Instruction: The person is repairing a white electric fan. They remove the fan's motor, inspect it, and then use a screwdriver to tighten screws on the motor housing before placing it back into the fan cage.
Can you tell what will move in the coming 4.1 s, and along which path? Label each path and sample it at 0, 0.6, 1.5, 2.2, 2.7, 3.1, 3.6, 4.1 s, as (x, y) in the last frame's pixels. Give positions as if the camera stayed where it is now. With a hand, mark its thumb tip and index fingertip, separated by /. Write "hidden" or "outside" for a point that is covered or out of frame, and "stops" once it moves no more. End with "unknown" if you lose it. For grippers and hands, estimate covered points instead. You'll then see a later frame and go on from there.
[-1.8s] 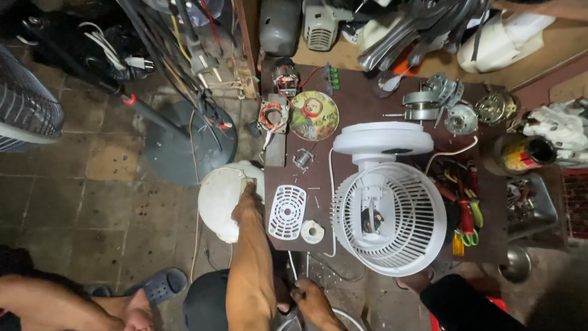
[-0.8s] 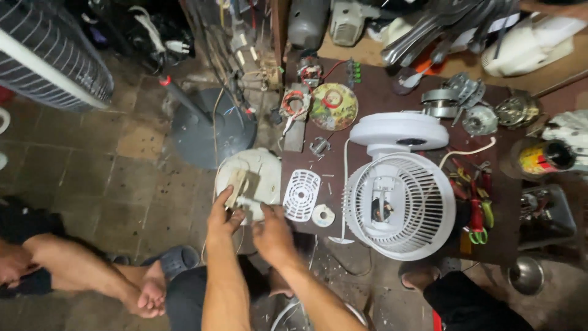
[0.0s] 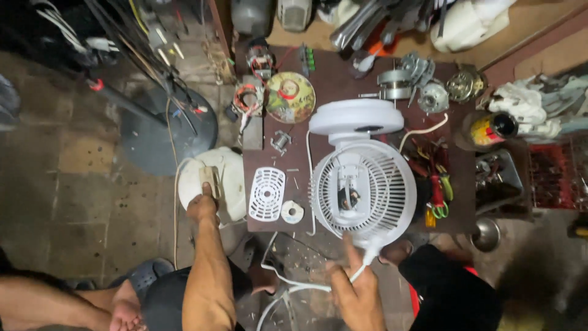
beige power socket strip: (209, 181) (204, 180) (230, 179) stops
white power plug with cord: (373, 249) (315, 256) (297, 183) stops
left hand: (206, 183)/(209, 199) (209, 181)/(197, 193) (223, 206)/(209, 207) (316, 320)/(339, 305) (312, 299)/(314, 284) outside outside outside/(331, 321)
right hand: (330, 264)/(342, 235) (333, 291)/(321, 280) (285, 230)/(308, 200) outside outside/(371, 326) outside/(396, 329) outside outside

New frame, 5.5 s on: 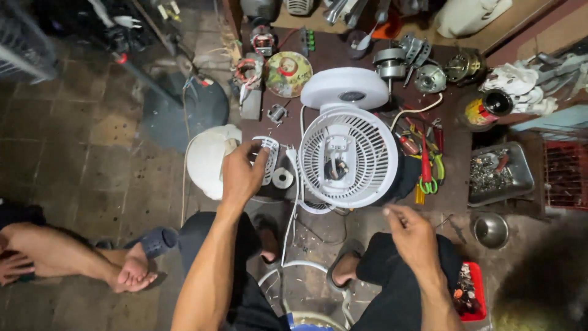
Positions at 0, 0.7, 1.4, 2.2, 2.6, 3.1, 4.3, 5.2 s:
black fan motor with copper coils: (336, 169) (339, 165) (333, 158) (335, 155) (337, 151) (335, 149) (329, 148) (327, 138)
left hand: (266, 149)/(262, 144) (272, 119)/(269, 117) (186, 129)/(179, 130) (243, 109)/(240, 106) (251, 111)/(247, 106) (337, 164)/(339, 130) (329, 168)/(320, 147) (332, 147)/(323, 132)
right hand: (388, 214)/(387, 208) (333, 172)/(342, 152) (368, 139)/(372, 134) (329, 171)/(345, 152) (325, 165)/(346, 150) (340, 137)/(344, 145) (351, 143)/(340, 129) (346, 139)/(331, 132)

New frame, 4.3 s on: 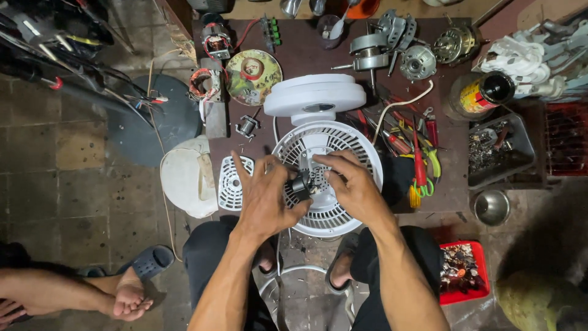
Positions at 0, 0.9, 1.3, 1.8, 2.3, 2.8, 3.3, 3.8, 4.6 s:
black fan motor with copper coils: (301, 187) (296, 179) (301, 180) (299, 177) (298, 173) (308, 180) (338, 171) (337, 167) (331, 164)
left hand: (307, 203)/(293, 181) (304, 187)/(292, 165) (312, 195)/(302, 171) (307, 192)/(295, 168) (306, 183)/(287, 165) (319, 180)/(291, 175) (308, 177)/(309, 170) (308, 179)/(312, 167) (305, 177)/(310, 176)
right hand: (328, 171)/(314, 157) (322, 167)/(303, 163) (325, 176)/(313, 166) (324, 171)/(321, 173) (324, 169)/(320, 165) (309, 188)/(322, 173) (333, 181)/(349, 151) (351, 183)/(337, 153) (346, 178)/(333, 163)

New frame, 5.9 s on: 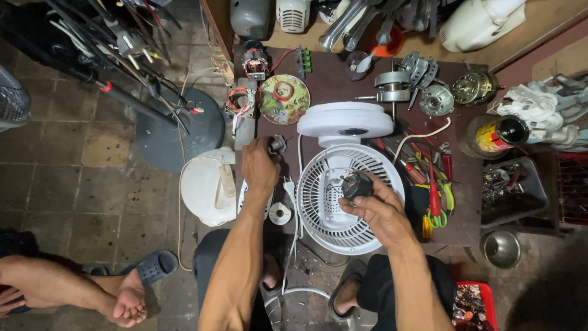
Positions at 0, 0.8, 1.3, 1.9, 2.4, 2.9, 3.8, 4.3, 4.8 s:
small metal motor bracket: (273, 150) (262, 154) (331, 188) (331, 183) (337, 191) (342, 192) stops
left hand: (276, 159)/(268, 142) (272, 167)/(260, 144) (336, 208)/(336, 171) (338, 200)/(335, 162) (338, 195)/(349, 174) (346, 201)/(349, 179) (345, 196)/(352, 177) stops

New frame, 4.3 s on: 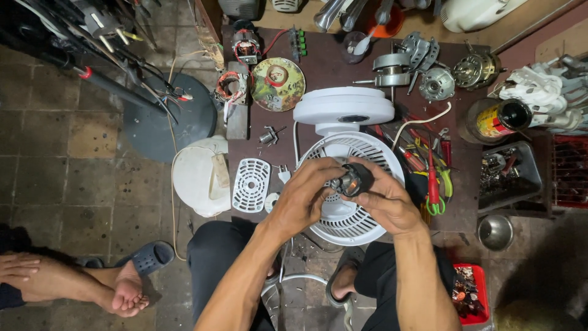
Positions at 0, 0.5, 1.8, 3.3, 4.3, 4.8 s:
right hand: (359, 199)/(353, 159) (358, 196)/(351, 161) (357, 193)/(349, 159) (357, 196)/(350, 160) (358, 191)/(348, 162) (357, 185)/(346, 171)

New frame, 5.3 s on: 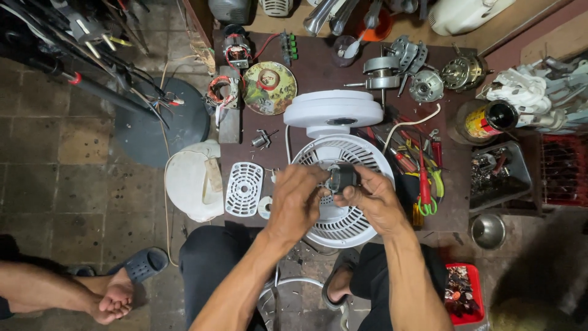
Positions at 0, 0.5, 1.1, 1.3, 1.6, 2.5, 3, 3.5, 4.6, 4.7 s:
black fan motor with copper coils: (342, 178) (334, 185) (329, 186) (331, 187) (330, 186) hidden hidden (334, 180) stops
small metal rotor with shaft: (261, 140) (261, 140) (261, 140) (261, 140) (261, 140) (261, 140) (259, 143) hidden (380, 189) (387, 188)
left hand: (329, 192)/(329, 177) (337, 201)/(324, 165) (343, 203)/(329, 169) (345, 203)/(330, 169) (346, 202)/(329, 170) (352, 195)/(337, 181) (350, 193)/(333, 174) (352, 192)/(332, 167) stops
right hand: (346, 188)/(340, 172) (334, 194)/(350, 174) (348, 200)/(344, 173) (348, 199)/(344, 172) (348, 198)/(344, 172) (268, 132)/(270, 137) (266, 132)/(269, 138) (318, 165)/(315, 163) (393, 208)/(398, 201) (397, 208)/(402, 203)

